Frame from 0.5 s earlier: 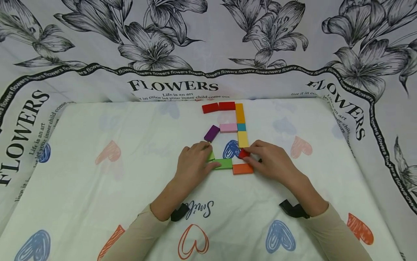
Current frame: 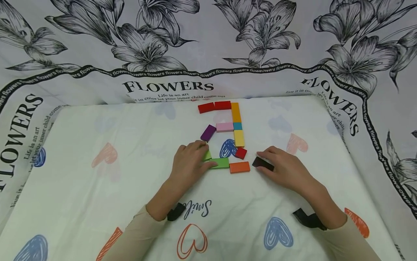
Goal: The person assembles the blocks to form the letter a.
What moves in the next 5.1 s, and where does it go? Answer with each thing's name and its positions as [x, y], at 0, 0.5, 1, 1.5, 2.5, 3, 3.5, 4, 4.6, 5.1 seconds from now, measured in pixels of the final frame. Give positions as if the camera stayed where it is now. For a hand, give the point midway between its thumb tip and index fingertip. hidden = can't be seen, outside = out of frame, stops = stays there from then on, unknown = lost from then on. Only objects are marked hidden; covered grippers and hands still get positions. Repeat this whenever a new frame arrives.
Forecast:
black block: [263, 164] [259, 161] [254, 158] [254, 158] [253, 161] hidden hidden hidden hidden hidden
red-orange block: [240, 167] [240, 167] [240, 167] [240, 167] [240, 167] [239, 167] [236, 169] [232, 167] stops
right hand: [254, 163] [251, 162] [246, 159] [246, 160] [242, 164] [239, 171] [235, 171] [230, 168] stops

